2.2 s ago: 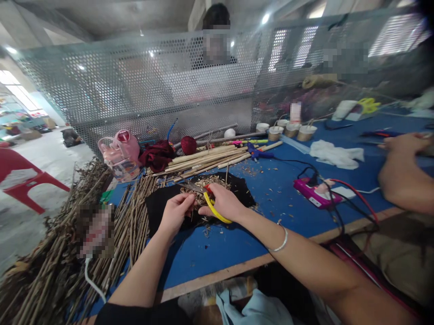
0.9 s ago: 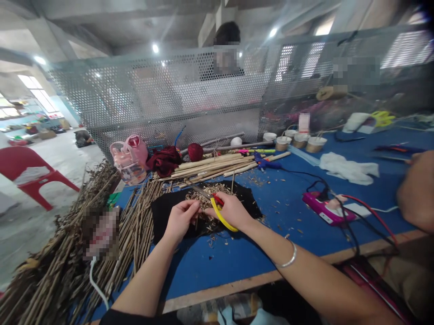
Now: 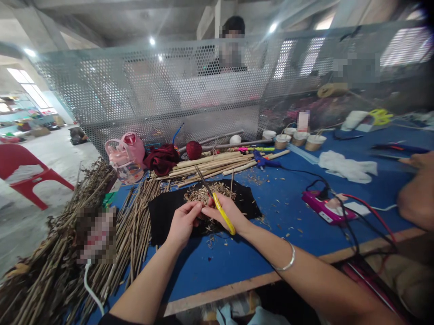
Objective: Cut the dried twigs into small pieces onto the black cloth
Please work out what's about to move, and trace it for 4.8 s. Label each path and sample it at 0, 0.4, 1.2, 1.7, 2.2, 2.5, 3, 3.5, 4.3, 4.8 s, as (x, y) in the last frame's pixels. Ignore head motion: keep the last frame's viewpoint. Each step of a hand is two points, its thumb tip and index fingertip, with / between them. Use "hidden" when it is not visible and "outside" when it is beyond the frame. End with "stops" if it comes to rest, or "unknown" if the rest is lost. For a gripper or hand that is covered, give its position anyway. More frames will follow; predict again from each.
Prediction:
yellow and red handled scissors: (216, 199) (213, 206) (213, 206) (212, 207) (212, 207) (211, 208) (212, 206) (212, 206) (220, 201) (214, 204)
short dried twig: (201, 207) (201, 205) (201, 204) (202, 206) (199, 204) (201, 206) (194, 202) (196, 202) (209, 212) (197, 204)
left hand: (202, 204)/(205, 206) (202, 205)/(204, 204) (202, 205)/(202, 203) (204, 207)/(204, 206) (200, 203)/(201, 204) (201, 206)/(203, 206) (196, 201)/(197, 200) (199, 202)/(199, 201) (212, 215)/(213, 217) (199, 202)/(198, 205)
right hand: (203, 210)/(210, 207) (204, 219)/(211, 204) (203, 222)/(210, 204) (201, 221)/(211, 209) (202, 223)/(210, 206) (202, 222)/(210, 209) (203, 222)/(213, 207) (204, 216)/(214, 209) (211, 208)/(214, 204) (204, 220)/(210, 201)

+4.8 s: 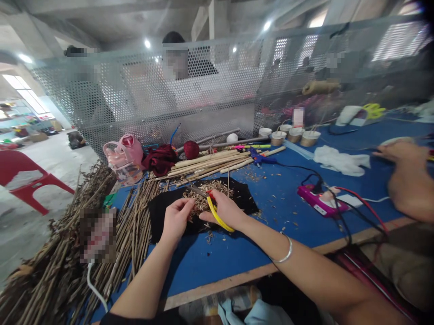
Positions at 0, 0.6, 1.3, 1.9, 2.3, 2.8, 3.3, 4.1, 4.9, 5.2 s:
short dried twig: (194, 201) (192, 200) (193, 202) (193, 200) (199, 206) (205, 210) (202, 207) (190, 199) stops
left hand: (195, 200)/(196, 203) (193, 200)/(194, 203) (195, 200)/(195, 204) (193, 200)/(194, 204) (201, 205)/(202, 208) (207, 212)/(211, 214) (203, 207)/(205, 209) (191, 198)/(192, 200) stops
right hand: (202, 217)/(208, 198) (201, 217)/(209, 201) (199, 219)/(209, 203) (199, 220)/(209, 205) (202, 208)/(208, 202) (207, 209)/(210, 203) (204, 205)/(211, 201) (199, 218)/(207, 205) stops

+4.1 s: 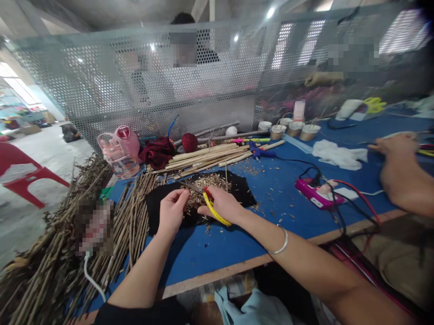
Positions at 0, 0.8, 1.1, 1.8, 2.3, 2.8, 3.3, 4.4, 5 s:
yellow and red handled scissors: (206, 198) (205, 199) (205, 199) (206, 199) (221, 180) (220, 179) (219, 187) (212, 191) (210, 190)
left hand: (189, 191)/(190, 193) (189, 191)/(190, 193) (188, 191)/(189, 193) (189, 192)/(191, 195) (197, 211)/(192, 210) (195, 206)/(191, 210) (198, 198)/(198, 205) (199, 196)/(200, 196) (195, 194)/(194, 194)
right hand: (197, 210)/(205, 197) (196, 211)/(205, 200) (197, 211)/(207, 199) (198, 213)/(208, 202) (210, 185)/(222, 187) (210, 186)/(221, 187) (208, 193)/(211, 186) (200, 208)/(204, 203) (196, 205)/(203, 201)

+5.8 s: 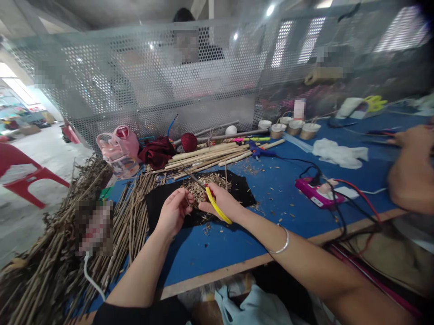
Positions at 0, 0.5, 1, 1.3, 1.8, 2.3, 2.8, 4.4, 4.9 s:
yellow and red handled scissors: (209, 193) (206, 197) (206, 197) (206, 196) (205, 196) (205, 198) (206, 193) (215, 183) (207, 193)
left hand: (187, 190)/(189, 192) (190, 192)/(190, 197) (190, 191)/(188, 200) (189, 190)/(189, 197) (189, 191)/(186, 197) (189, 191)/(188, 197) (190, 191)/(191, 195) (196, 195)/(197, 199) (192, 191)/(193, 196)
right hand: (197, 207)/(205, 195) (197, 216)/(203, 192) (197, 214)/(205, 195) (198, 210)/(208, 198) (197, 213)/(206, 193) (196, 211)/(207, 198) (197, 205)/(206, 195) (202, 196)/(208, 189) (197, 210)/(203, 191)

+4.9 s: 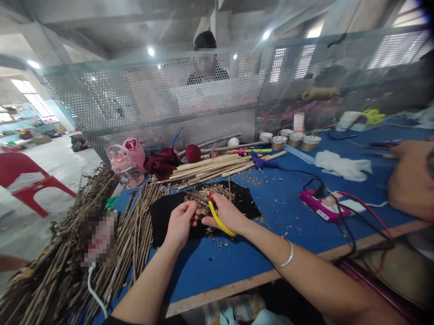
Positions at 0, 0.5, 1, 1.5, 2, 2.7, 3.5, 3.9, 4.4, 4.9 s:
yellow and red handled scissors: (211, 204) (211, 206) (211, 205) (210, 205) (211, 205) (210, 210) (217, 194) (218, 196) (221, 200) (211, 205)
thin dried twig: (195, 204) (199, 206) (197, 205) (195, 204) (193, 203) (193, 204) (201, 209) (204, 209) (208, 215) (188, 200)
left hand: (197, 202)/(198, 207) (200, 204)/(202, 209) (199, 203)/(199, 208) (197, 203)/(198, 209) (195, 202)/(196, 207) (195, 202)/(195, 210) (207, 213)/(202, 204) (207, 210)/(204, 204) (210, 214)/(210, 222) (188, 200)/(191, 201)
right hand: (202, 222)/(207, 202) (201, 223)/(209, 208) (204, 215)/(214, 209) (203, 222)/(212, 208) (204, 215)/(215, 211) (203, 224)/(213, 215) (205, 209)/(212, 204) (208, 210)/(213, 205) (209, 210)/(213, 205) (203, 223)/(210, 206)

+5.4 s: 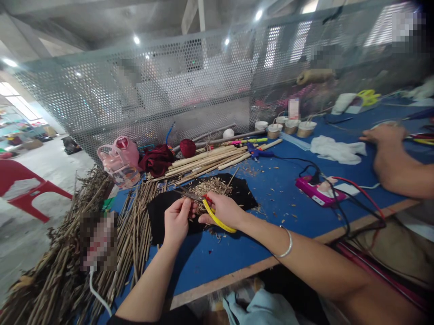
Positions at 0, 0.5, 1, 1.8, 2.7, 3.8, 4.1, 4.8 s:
yellow and red handled scissors: (206, 203) (206, 204) (206, 205) (225, 177) (260, 163) (253, 166) (238, 177) (220, 190)
long dried twig: (233, 178) (233, 178) (233, 178) hidden hidden (244, 173) (229, 200) (217, 232)
left hand: (191, 199)/(195, 203) (188, 198)/(190, 204) (190, 199)/(192, 205) (214, 231)/(207, 225) (195, 202)/(189, 196) (196, 187)/(195, 183) (196, 188)/(197, 188) (212, 200)/(211, 199)
right hand: (198, 222)/(206, 205) (199, 224)/(206, 205) (199, 220)/(210, 212) (230, 183)/(227, 181) (246, 163)/(250, 161) (241, 172)/(243, 166) (229, 190)/(226, 184) (210, 204)/(217, 197)

